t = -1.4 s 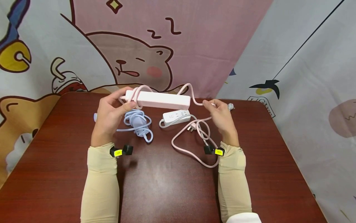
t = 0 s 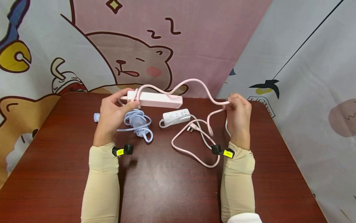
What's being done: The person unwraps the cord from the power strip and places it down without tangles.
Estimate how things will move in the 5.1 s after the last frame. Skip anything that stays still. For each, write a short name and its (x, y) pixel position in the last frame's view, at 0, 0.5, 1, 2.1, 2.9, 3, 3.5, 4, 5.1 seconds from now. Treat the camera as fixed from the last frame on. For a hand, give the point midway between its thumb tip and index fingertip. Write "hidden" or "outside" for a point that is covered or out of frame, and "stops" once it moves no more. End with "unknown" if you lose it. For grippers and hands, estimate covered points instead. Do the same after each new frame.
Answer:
pink power strip with cord: (155, 100) (147, 91) (150, 91) (158, 99) (153, 91) (153, 91) (154, 92) (161, 102) (162, 103)
left hand: (140, 97) (133, 91) (134, 91) (142, 95) (136, 90) (136, 90) (136, 90) (142, 97) (144, 99)
right hand: (235, 101) (238, 105) (224, 104) (190, 104) (189, 117) (190, 117) (191, 115) (200, 106) (216, 96)

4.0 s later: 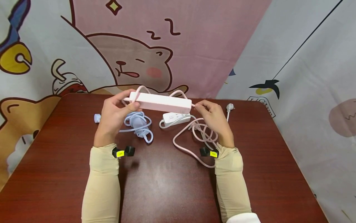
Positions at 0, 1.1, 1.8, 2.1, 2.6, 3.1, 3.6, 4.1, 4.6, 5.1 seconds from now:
pink power strip with cord: (161, 103) (161, 104) (154, 96) (152, 93) (147, 87) (142, 81) (153, 88) (179, 126) (187, 140) (187, 144)
left hand: (142, 97) (144, 100) (137, 95) (135, 92) (128, 89) (121, 86) (132, 88) (162, 117) (173, 134) (173, 143)
right hand: (200, 106) (216, 96) (229, 103) (233, 108) (227, 114) (216, 117) (215, 109) (224, 106) (226, 109) (222, 111)

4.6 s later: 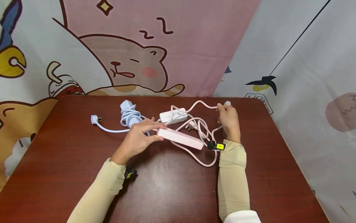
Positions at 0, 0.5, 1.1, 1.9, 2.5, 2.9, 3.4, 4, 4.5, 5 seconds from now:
pink power strip with cord: (180, 139) (181, 143) (180, 144) (175, 144) stops
light blue power strip with cord: (132, 116) (132, 116) (132, 116) (132, 116) (125, 119) (121, 122) (108, 111) hidden (152, 91) (165, 98)
left hand: (168, 133) (169, 142) (168, 143) (124, 99) (123, 108) (123, 107) (111, 97) (116, 91) (139, 87) (147, 90)
right hand: (222, 107) (218, 109) (218, 99) (142, 129) (138, 134) (136, 133) (138, 119) (171, 105) (202, 93) (217, 88)

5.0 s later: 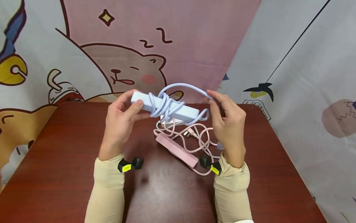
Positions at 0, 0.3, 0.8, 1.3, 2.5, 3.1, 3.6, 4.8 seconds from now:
light blue power strip with cord: (165, 107) (164, 109) (160, 105) (154, 97) (151, 96) (156, 103) (158, 107) (149, 101)
left hand: (146, 97) (144, 98) (141, 96) (135, 93) (135, 94) (140, 97) (142, 99) (130, 94)
right hand: (215, 95) (215, 96) (209, 102) (202, 108) (197, 110) (203, 104) (210, 101) (217, 106)

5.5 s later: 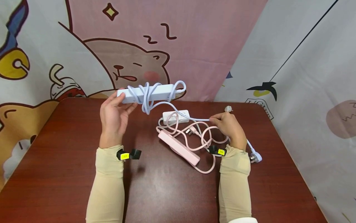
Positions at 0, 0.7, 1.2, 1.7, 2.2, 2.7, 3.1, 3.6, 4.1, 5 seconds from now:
light blue power strip with cord: (147, 94) (149, 95) (147, 95) (146, 94) (146, 94) (146, 96) (153, 101) (156, 106) (154, 107) (146, 95)
left hand: (128, 90) (131, 91) (129, 90) (127, 90) (128, 90) (130, 90) (137, 92) (139, 94) (138, 93) (127, 89)
right hand: (214, 118) (184, 112) (179, 117) (180, 121) (178, 121) (184, 117) (196, 106) (200, 103) (198, 103) (193, 113)

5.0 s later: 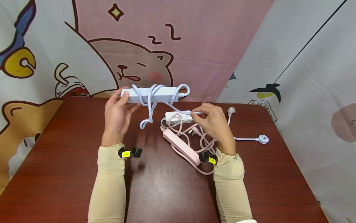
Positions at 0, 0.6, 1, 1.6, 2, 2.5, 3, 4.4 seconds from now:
light blue power strip with cord: (150, 95) (146, 92) (145, 92) (145, 91) (154, 93) (154, 94) (156, 97) (154, 100)
left hand: (131, 89) (128, 89) (127, 89) (127, 89) (136, 90) (137, 90) (139, 91) (135, 90)
right hand: (196, 114) (203, 119) (206, 120) (199, 126) (172, 117) (170, 116) (178, 108) (199, 102)

